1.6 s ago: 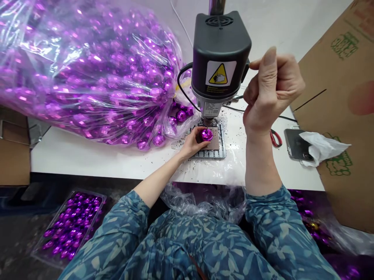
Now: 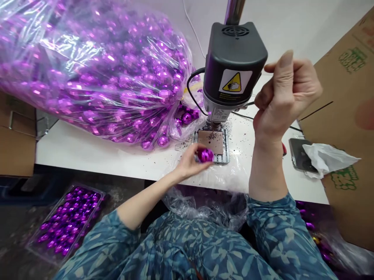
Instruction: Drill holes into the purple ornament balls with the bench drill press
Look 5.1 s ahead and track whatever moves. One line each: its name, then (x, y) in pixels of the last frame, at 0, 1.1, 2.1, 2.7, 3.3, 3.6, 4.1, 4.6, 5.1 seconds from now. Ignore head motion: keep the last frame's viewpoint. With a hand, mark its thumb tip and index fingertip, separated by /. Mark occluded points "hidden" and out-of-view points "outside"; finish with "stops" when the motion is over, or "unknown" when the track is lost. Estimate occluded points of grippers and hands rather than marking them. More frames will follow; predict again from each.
drill press feed lever: (251, 103) (250, 103) (249, 105) (249, 106) (247, 111) (247, 113) (250, 104) stops
purple ornament ball: (186, 118) (188, 119) (209, 136) (212, 138) (211, 139) (211, 139) (209, 141) hidden hidden
left hand: (211, 166)/(207, 152) (185, 115)/(189, 110) (210, 139)/(206, 130) (214, 145)/(210, 133) (215, 145)/(210, 134) (214, 145)/(209, 134) (212, 148)/(206, 136) (204, 176)/(205, 173) (198, 119)/(202, 110)
right hand: (293, 48)/(264, 72) (295, 55)/(264, 75) (294, 58)/(263, 76) (299, 68)/(262, 86) (280, 102)/(255, 109) (267, 122)/(250, 120) (294, 54)/(264, 75) (291, 55)/(264, 76) (291, 57)/(262, 78)

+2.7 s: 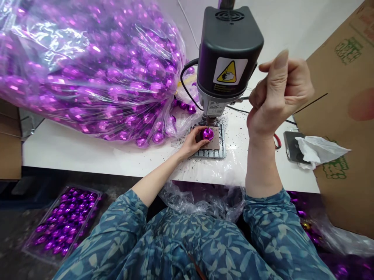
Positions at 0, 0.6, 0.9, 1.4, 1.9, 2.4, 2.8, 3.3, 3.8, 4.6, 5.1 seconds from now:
drill press feed lever: (245, 98) (243, 104) (243, 106) (246, 96) (246, 95) (246, 94) (247, 94) (246, 97) (246, 97) (243, 102) (243, 106)
purple ornament ball: (191, 109) (191, 109) (191, 109) (191, 109) (191, 109) (192, 107) (181, 109) (199, 135) (206, 133) stops
left hand: (211, 140)/(207, 129) (211, 140)/(206, 130) (210, 141)/(206, 129) (209, 144)/(202, 132) (202, 172)/(202, 169) (194, 115)/(198, 106) (176, 102)/(183, 105) (202, 135)/(197, 129) (209, 139)/(204, 125) (211, 143)/(206, 128) (211, 143)/(206, 129)
right hand: (298, 55)/(259, 77) (277, 93)/(252, 102) (263, 115)/(247, 114) (293, 39)/(260, 65) (290, 41)/(260, 66) (289, 43)/(259, 68) (292, 45)/(260, 68) (294, 44)/(257, 69) (297, 47)/(255, 69) (277, 85)/(252, 97) (263, 114)/(247, 111)

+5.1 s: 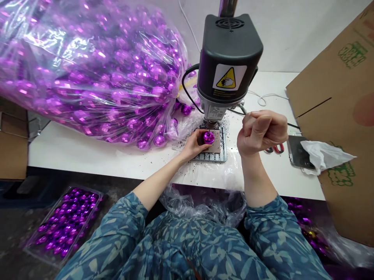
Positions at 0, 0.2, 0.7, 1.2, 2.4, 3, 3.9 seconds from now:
drill press feed lever: (243, 110) (243, 111) (245, 104) (245, 101) (246, 103) (246, 103) (244, 109)
purple ornament ball: (209, 138) (208, 138) (207, 139) (196, 202) hidden hidden hidden
purple ornament ball: (186, 110) (186, 110) (186, 110) (186, 110) (199, 137) (209, 137) (209, 138)
left hand: (212, 146)/(207, 132) (212, 146)/(207, 132) (210, 146)/(204, 133) (204, 206)/(205, 191) (202, 141)/(194, 135) (210, 144)/(206, 131) (213, 145)/(207, 133)
right hand: (263, 120)/(247, 116) (261, 125)/(246, 119) (286, 71)/(258, 82) (289, 52)/(260, 76) (288, 57)/(258, 79) (293, 59)/(259, 82) (268, 111)/(250, 111)

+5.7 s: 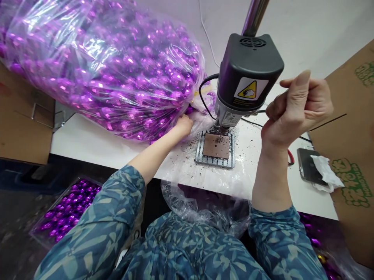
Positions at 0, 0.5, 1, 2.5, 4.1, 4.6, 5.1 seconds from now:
purple ornament ball: hidden (196, 124) (207, 141) (218, 143) (209, 210) hidden hidden
right hand: (309, 74)/(278, 88) (311, 76)/(277, 89) (311, 79)/(276, 91) (295, 107)/(270, 117) (310, 68)/(278, 86) (312, 67)/(280, 85) (308, 69)/(278, 86)

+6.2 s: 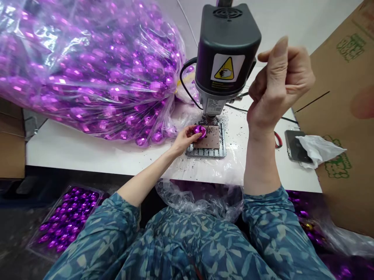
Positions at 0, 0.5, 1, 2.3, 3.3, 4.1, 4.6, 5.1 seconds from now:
drill press feed lever: (244, 94) (245, 94) (242, 99) (242, 102) (243, 94) stops
purple ornament ball: (200, 131) (206, 133) (207, 134) (207, 133) hidden hidden hidden hidden
purple ornament ball: hidden hidden hidden hidden hidden hidden (182, 115) (189, 127)
left hand: (203, 134)/(199, 128) (210, 139)/(206, 127) (211, 140)/(205, 129) (212, 139)/(206, 129) (179, 135)/(183, 127) (177, 121)/(177, 120) (183, 120)/(184, 110) (187, 122)/(186, 123)
right hand: (287, 41)/(257, 64) (288, 41)/(257, 66) (282, 72)/(257, 86) (267, 101)/(251, 103) (290, 34)/(258, 63) (289, 36)/(257, 64) (285, 45)/(257, 69) (284, 43)/(256, 67)

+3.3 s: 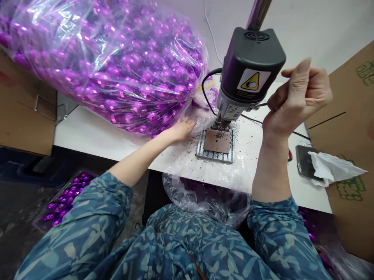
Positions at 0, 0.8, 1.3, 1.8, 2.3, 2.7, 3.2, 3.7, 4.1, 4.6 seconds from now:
drill press feed lever: (263, 105) (263, 104) (263, 105) (263, 106) (264, 106) (264, 106) (265, 105) (259, 110) (258, 113) (257, 116)
purple ornament ball: hidden hidden (196, 118) (203, 130) (212, 132) (217, 135) (218, 138) stops
left hand: (191, 137)/(195, 129) (191, 123)/(190, 123) (197, 123)/(199, 114) (202, 125)/(201, 126) (215, 134)/(206, 130) (218, 141)/(214, 130) (223, 146)/(218, 134) stops
right hand: (312, 61)/(279, 80) (312, 62)/(278, 81) (307, 68)/(278, 85) (306, 67)/(277, 83) (308, 69)/(274, 84) (307, 70)/(274, 85) (317, 71)/(276, 87) (295, 99)/(272, 111) (286, 114)/(265, 115) (274, 130)/(260, 124)

